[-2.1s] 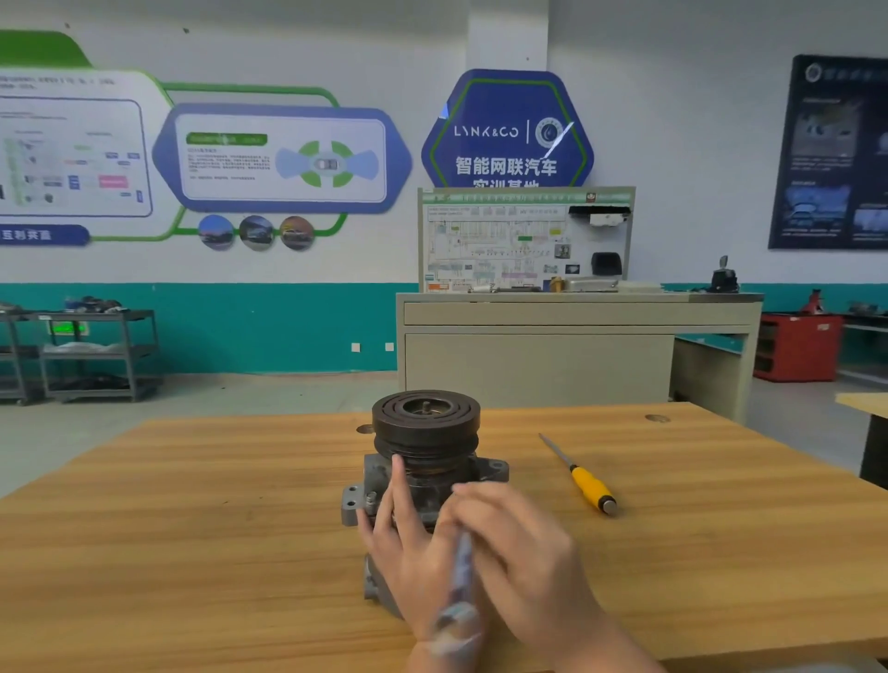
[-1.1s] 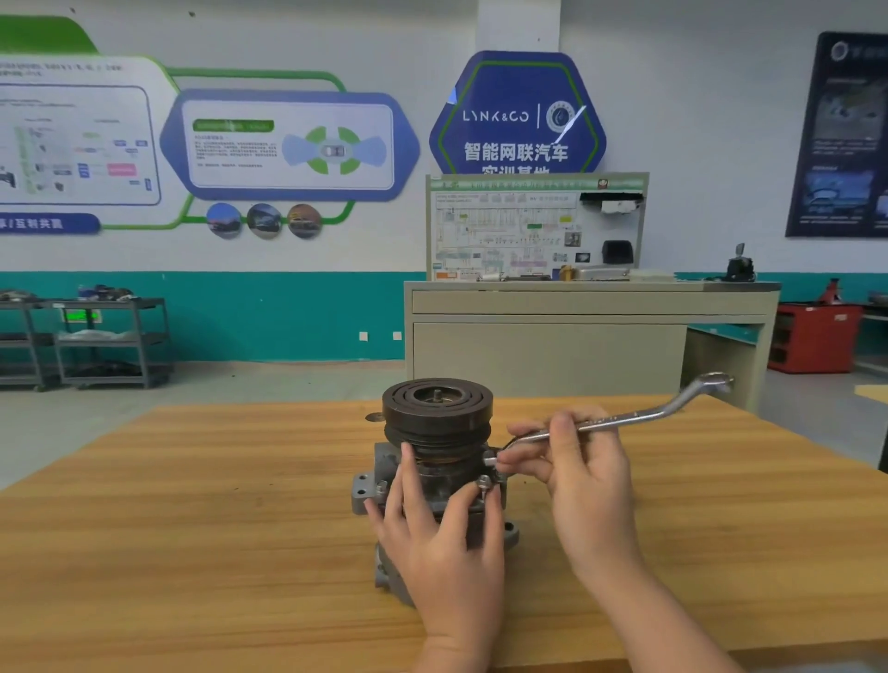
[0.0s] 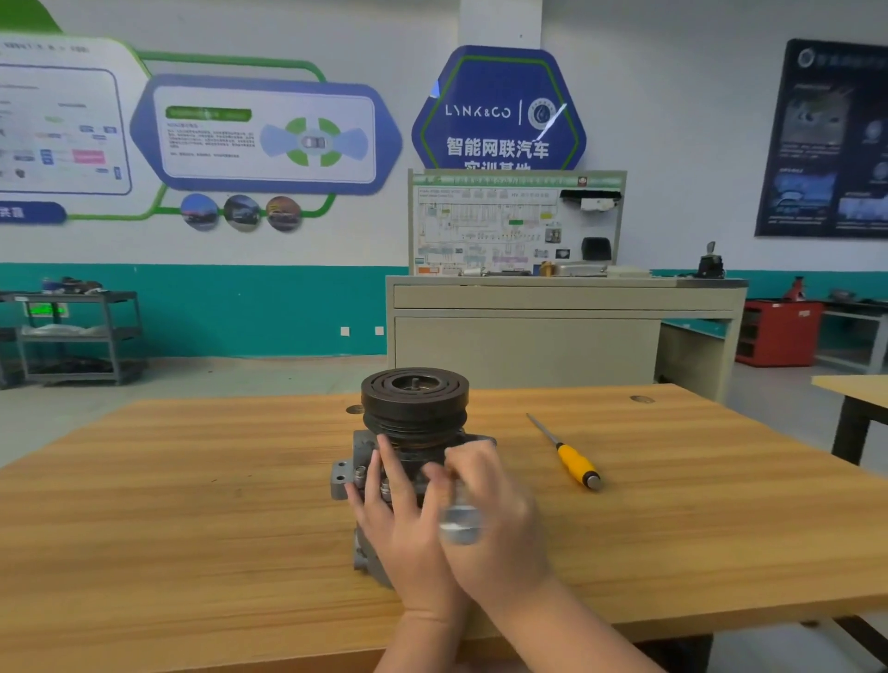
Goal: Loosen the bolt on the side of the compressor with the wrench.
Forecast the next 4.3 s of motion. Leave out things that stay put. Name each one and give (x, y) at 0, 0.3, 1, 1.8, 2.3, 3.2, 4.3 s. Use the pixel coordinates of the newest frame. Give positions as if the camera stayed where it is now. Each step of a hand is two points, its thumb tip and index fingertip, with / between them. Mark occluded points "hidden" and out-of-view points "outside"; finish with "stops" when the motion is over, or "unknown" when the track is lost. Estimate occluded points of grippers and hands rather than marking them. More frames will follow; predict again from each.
silver offset ring wrench: (459, 508) (518, 431) (558, 425) (429, 500) (535, 409) (542, 464) (578, 429)
small steel bolt: (459, 466) (459, 468) (455, 469) (454, 461) (453, 456) (454, 451) (271, 470)
left hand: (429, 463)/(420, 445) (464, 474)/(455, 475) (466, 475)/(463, 476) (429, 451)/(406, 430) (461, 460)/(454, 457) (458, 452)/(450, 457) (274, 463)/(255, 471)
right hand: (433, 466)/(441, 469) (514, 415)/(496, 420) (544, 405)/(521, 413) (436, 451)/(430, 457) (523, 399)/(516, 399) (494, 434)/(474, 430) (537, 417)/(535, 411)

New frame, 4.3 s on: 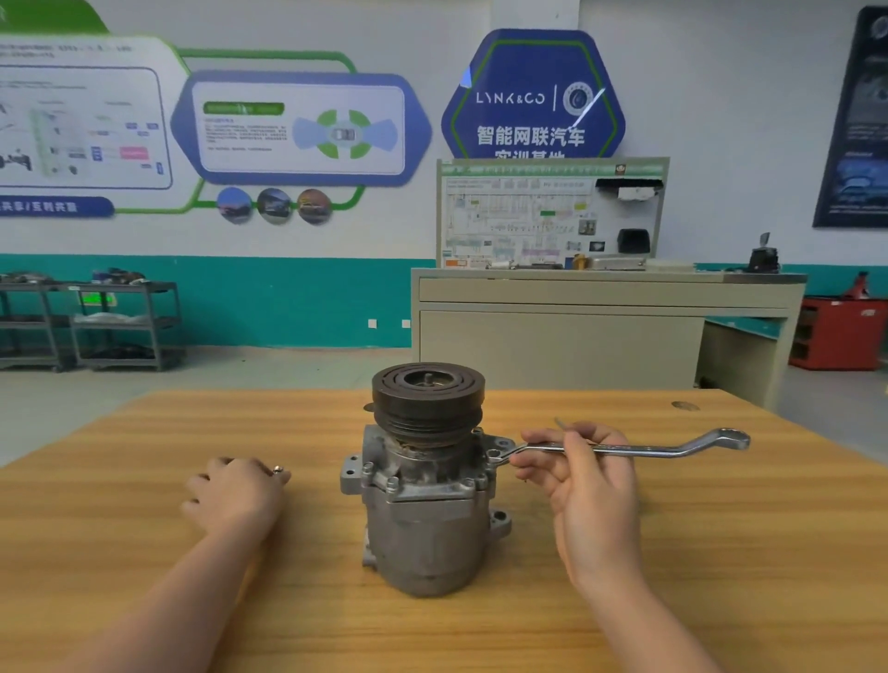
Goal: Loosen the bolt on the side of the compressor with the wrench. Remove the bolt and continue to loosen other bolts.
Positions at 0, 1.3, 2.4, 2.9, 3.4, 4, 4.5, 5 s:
silver offset ring wrench: (617, 450) (573, 491) (608, 491) (576, 456) (547, 414) (588, 430) (520, 477) (601, 476)
small steel bolt: (279, 472) (231, 482) stops
small steel bolt: (491, 463) (483, 465) hidden (487, 483) (484, 476) stops
left hand: (283, 465)/(264, 472) (498, 487)/(366, 415) (480, 487)/(375, 424) (472, 493)/(381, 414) (472, 496)/(378, 416) (471, 503)/(377, 425) (467, 500)/(375, 430) (468, 500)/(375, 433)
right hand: (568, 432)/(566, 426) (531, 460)/(531, 459) (563, 460)/(552, 444) (550, 450)/(544, 439) (530, 410)/(524, 409) (532, 422)/(523, 428) (486, 468)/(482, 459) (565, 445)/(534, 447)

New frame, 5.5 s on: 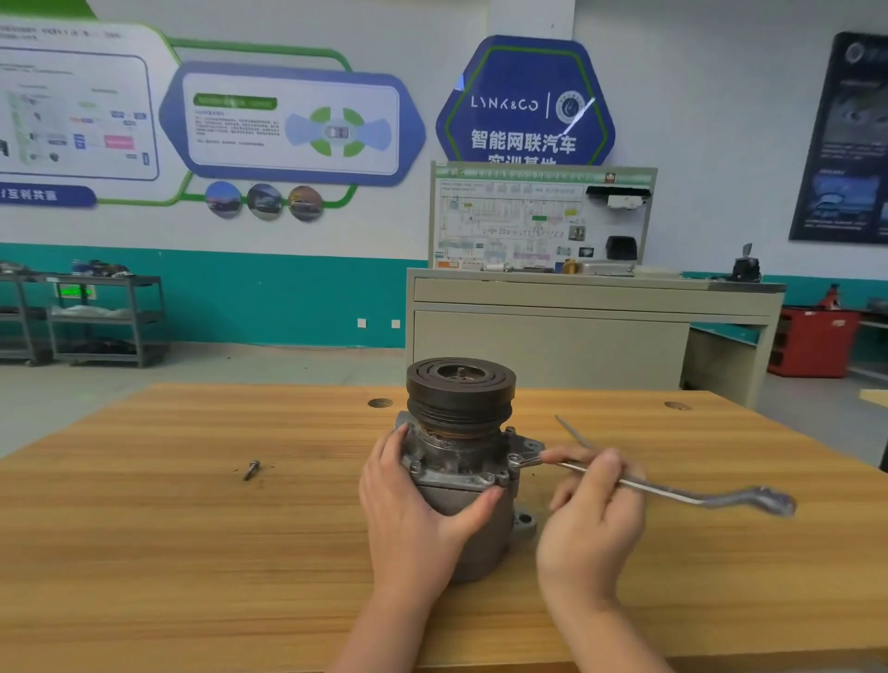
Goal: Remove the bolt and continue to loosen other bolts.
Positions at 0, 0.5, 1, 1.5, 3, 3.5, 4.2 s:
silver offset ring wrench: (635, 484) (625, 397) (562, 446) (597, 438) (639, 420) (455, 503) (644, 421)
left hand: (495, 486)/(402, 424) (495, 486)/(402, 426) (493, 486)/(406, 424) (426, 457)/(369, 426) (433, 447)/(393, 431) (435, 457)/(396, 434) (430, 459)/(393, 432)
right hand: (614, 446)/(575, 444) (608, 384)/(594, 386) (517, 439)/(515, 444) (579, 429)/(580, 420) (607, 408)/(592, 413) (482, 473)/(478, 466) (614, 408)/(595, 412)

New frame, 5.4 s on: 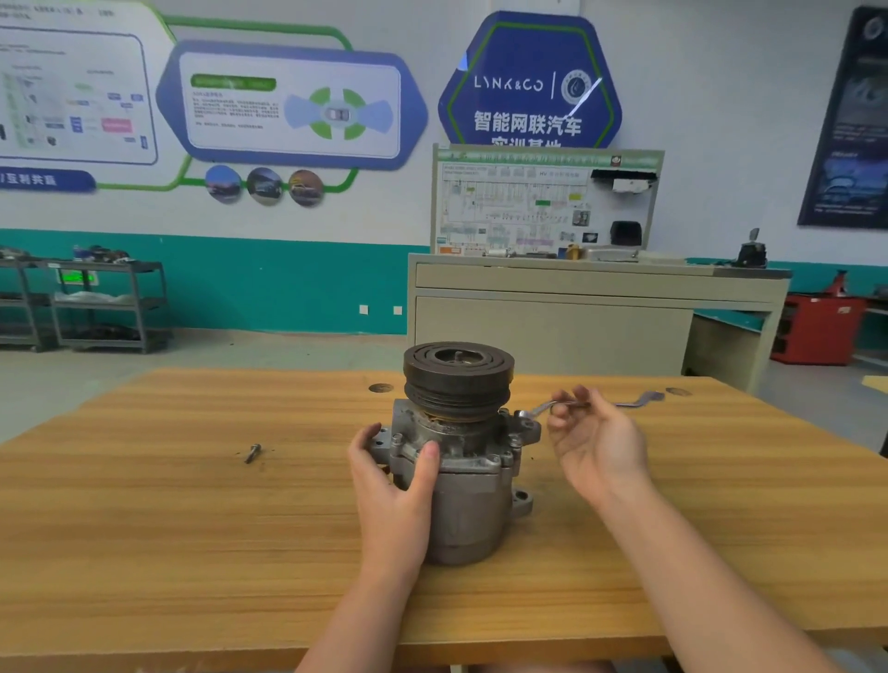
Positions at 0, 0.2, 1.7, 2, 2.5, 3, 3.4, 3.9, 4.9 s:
silver offset ring wrench: (590, 402) (631, 401) (620, 407) (600, 489) (634, 399) (645, 417) (529, 472) (578, 410) (508, 431)
right hand: (587, 391)/(574, 390) (609, 389)/(592, 389) (577, 392)/(555, 404) (558, 449)/(536, 438) (617, 386)/(601, 385) (599, 402)/(590, 407) (504, 446)/(498, 434) (575, 398)/(563, 400) (503, 438)/(491, 426)

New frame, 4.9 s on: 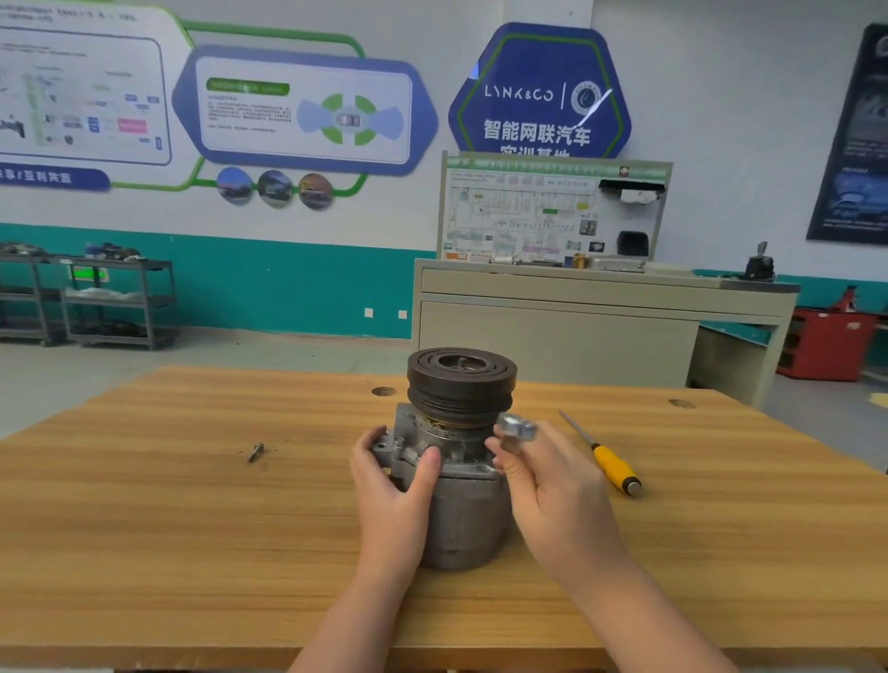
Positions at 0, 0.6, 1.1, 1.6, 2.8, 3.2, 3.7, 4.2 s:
silver offset ring wrench: (509, 437) (501, 471) (434, 481) (446, 483) (638, 413) (568, 452) (603, 423) (627, 412)
right hand: (504, 444)/(492, 432) (507, 456)/(493, 439) (473, 464)/(470, 438) (467, 461)/(469, 441) (597, 399)/(572, 405) (538, 427)/(516, 436) (587, 410)/(579, 415) (591, 399)/(568, 403)

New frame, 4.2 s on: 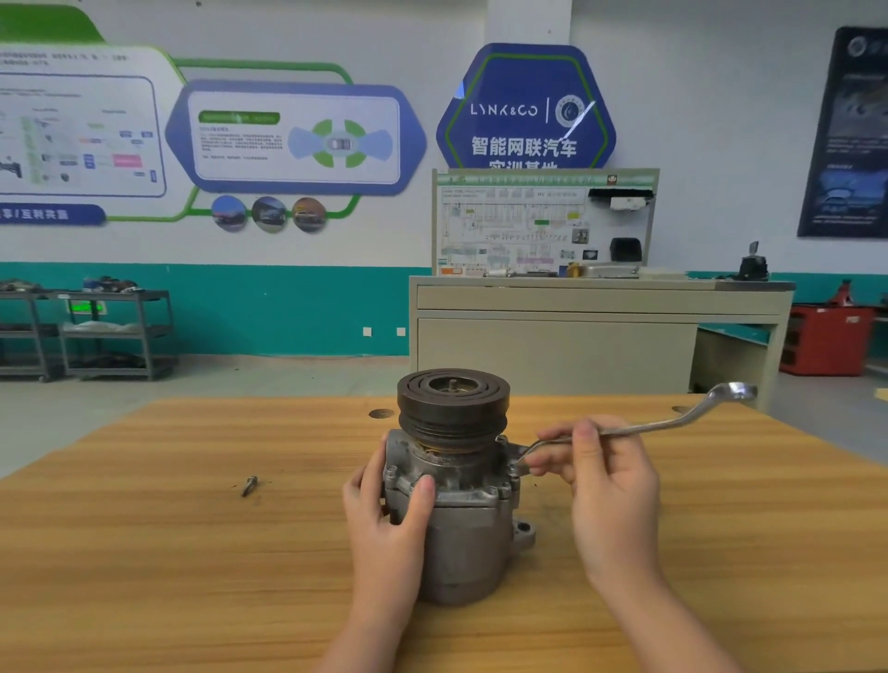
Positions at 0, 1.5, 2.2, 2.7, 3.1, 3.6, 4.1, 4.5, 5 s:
silver offset ring wrench: (624, 430) (614, 522) (640, 475) (550, 418) (568, 392) (572, 386) (580, 396) (577, 399) (533, 421)
small steel bolt: (513, 468) hidden (513, 468) (492, 445) (487, 420) (487, 420) (487, 420) (487, 420) hidden
left hand: (428, 476)/(393, 441) (431, 480)/(375, 441) (509, 507)/(419, 437) (487, 499)/(403, 422) (484, 423)/(388, 357) (474, 419)/(410, 357) (487, 436)/(398, 363) (487, 441)/(399, 373) (489, 443)/(400, 377)
right hand: (586, 418)/(563, 424) (553, 473)/(544, 466) (583, 449)/(598, 437) (535, 412)/(535, 411) (561, 377)/(553, 378) (547, 375)/(544, 371) (553, 384)/(556, 383) (534, 381)/(543, 382) (498, 397)/(488, 404)

